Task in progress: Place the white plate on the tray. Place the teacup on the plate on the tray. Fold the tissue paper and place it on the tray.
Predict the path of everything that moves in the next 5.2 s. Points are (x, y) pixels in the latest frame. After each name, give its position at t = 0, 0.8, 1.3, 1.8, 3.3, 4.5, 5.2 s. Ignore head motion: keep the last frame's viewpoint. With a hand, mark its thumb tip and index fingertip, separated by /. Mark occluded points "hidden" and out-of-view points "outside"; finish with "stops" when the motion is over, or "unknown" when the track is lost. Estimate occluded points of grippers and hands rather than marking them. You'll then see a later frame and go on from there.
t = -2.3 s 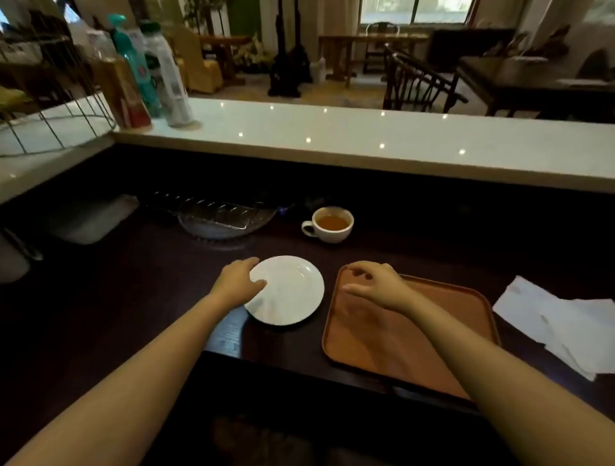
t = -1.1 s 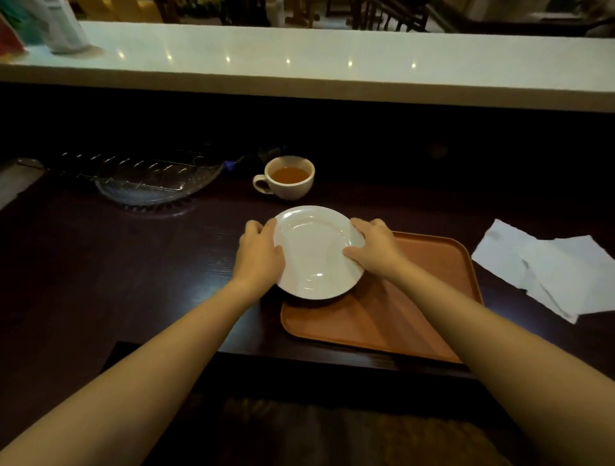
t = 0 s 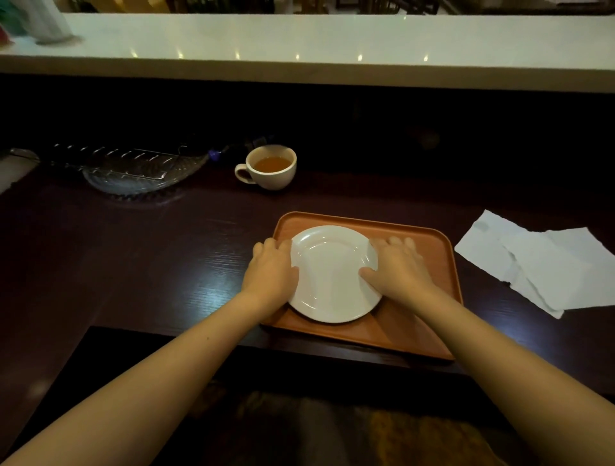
white teacup with tea: (271, 167) (271, 167) (271, 165) (276, 178) (332, 255) stops
left hand: (293, 260)/(288, 239) (250, 191)/(230, 163) (261, 186)/(254, 156) (265, 202)/(255, 171) (352, 250)/(328, 204) (566, 280)/(556, 247) (540, 238)/(559, 225)
right hand: (361, 263)/(372, 236) (278, 197)/(302, 174) (270, 185)/(290, 166) (276, 200)/(295, 175) (379, 266)/(390, 225) outside (584, 278)/(598, 271)

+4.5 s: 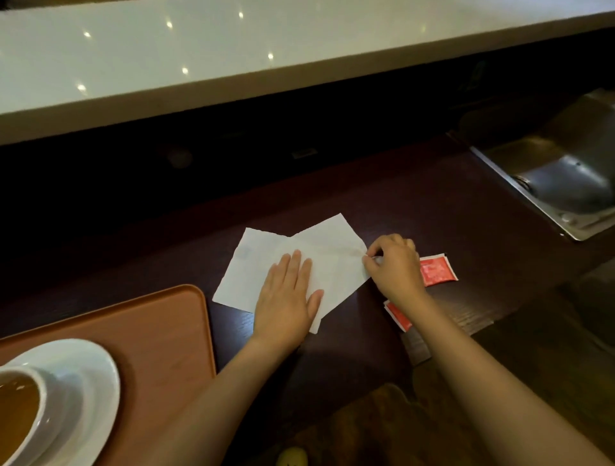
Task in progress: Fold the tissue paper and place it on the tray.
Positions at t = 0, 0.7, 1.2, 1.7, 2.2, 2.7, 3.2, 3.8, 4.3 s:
white tissue paper: (325, 264) (311, 279) (313, 276) (179, 314) (172, 356) (170, 350) stops
white tissue paper: (250, 271) (250, 271) (250, 271) (250, 271) (250, 271) (283, 270) (285, 265) (283, 259) (257, 259)
left hand: (319, 286)/(307, 252) (284, 255)/(297, 234) (299, 258)/(310, 246) (151, 336)/(131, 307) (161, 407)/(132, 372) (294, 333)/(277, 297) (304, 302)/(295, 298) (253, 275)/(264, 277) (270, 287)/(271, 271)
right hand: (369, 254)/(370, 256) (326, 283)/(340, 266) (324, 264)/(316, 256) (186, 266)/(181, 264) (174, 309)/(168, 285) (311, 272)/(307, 255) (320, 267)/(322, 264) (310, 265)/(309, 254) (257, 238)/(244, 230)

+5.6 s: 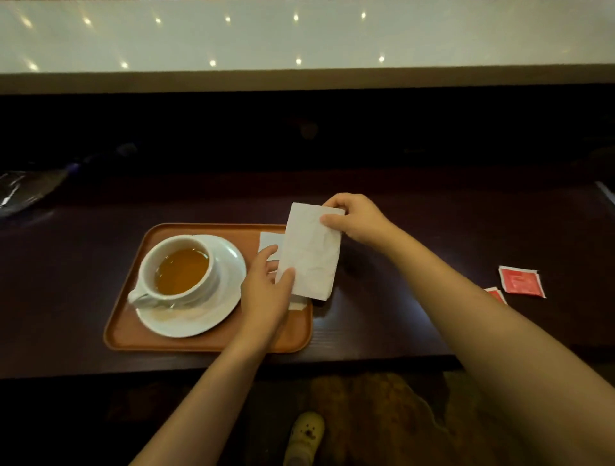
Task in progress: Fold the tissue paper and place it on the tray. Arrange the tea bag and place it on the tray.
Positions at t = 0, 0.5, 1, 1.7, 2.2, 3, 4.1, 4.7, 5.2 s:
white tissue paper: (310, 251) (284, 270) (283, 268) (283, 268) (283, 268) (283, 268) (283, 268) (283, 268) (281, 260)
red tea bag packet: (522, 282) (522, 282) (522, 282) (517, 281) (491, 292) (475, 280) (284, 306) (277, 327) (279, 328)
red tea bag packet: (496, 296) (496, 296) (496, 296) (496, 296) (496, 296) (477, 288) (285, 312) (279, 333) (281, 333)
left hand: (292, 263)/(278, 241) (284, 285)/(272, 257) (436, 265)/(437, 236) (521, 292)/(531, 249) (503, 308)/(505, 270) (484, 283)/(477, 275) (276, 305)/(271, 282) (263, 313)/(260, 289) (277, 282)/(277, 258)
right hand: (323, 219)/(320, 215) (303, 232)/(302, 217) (455, 243)/(456, 225) (526, 289)/(531, 262) (506, 303)/(505, 277) (488, 277)/(482, 283) (279, 326)/(279, 292) (283, 319)/(284, 293) (285, 280)/(287, 258)

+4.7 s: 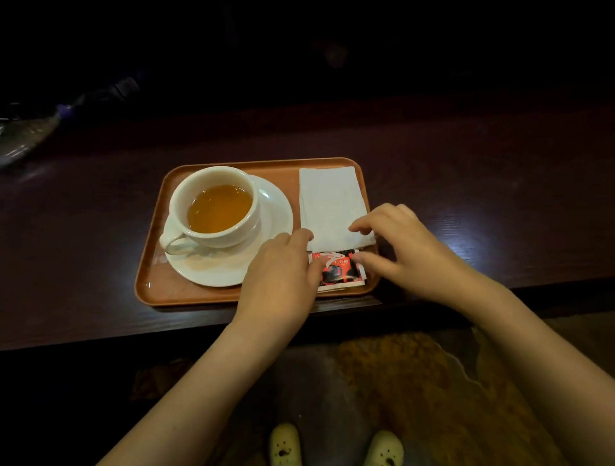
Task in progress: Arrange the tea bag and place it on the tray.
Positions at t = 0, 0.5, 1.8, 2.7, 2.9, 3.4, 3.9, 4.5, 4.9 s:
white tissue paper: (333, 208) (331, 195) (333, 201) (329, 202) stops
red tea bag packet: (337, 269) (339, 270) (339, 270) (339, 270) (339, 270) (336, 268) (339, 271) (310, 276) (310, 276)
red tea bag packet: (339, 277) (340, 276) (340, 276) (340, 276) (340, 276) (338, 274) (340, 276) (306, 281) (306, 281)
left hand: (326, 249)/(316, 223) (330, 219)/(326, 192) (305, 228)/(310, 187) (319, 240)/(324, 216) (325, 242)/(329, 219) (315, 267)/(318, 231) (325, 275)/(327, 241) (192, 260)/(159, 217) (177, 246)/(165, 201)
right hand: (351, 254)/(346, 227) (339, 217)/(337, 192) (342, 209)/(340, 206) (341, 211)/(335, 192) (339, 209)/(331, 192) (343, 264)/(335, 230) (345, 280)/(333, 247) (259, 219)/(238, 180) (249, 232)/(247, 191)

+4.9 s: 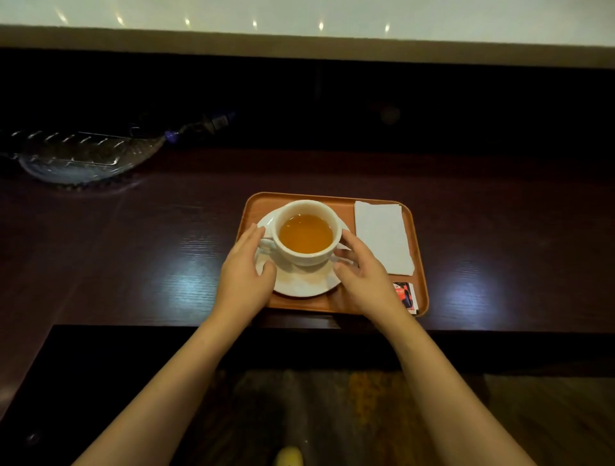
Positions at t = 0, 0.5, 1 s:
left hand: (268, 258)/(263, 222) (259, 222)/(273, 216) (258, 217)/(264, 210)
right hand: (329, 255)/(332, 223) (340, 262)/(349, 240) (333, 252)/(342, 232)

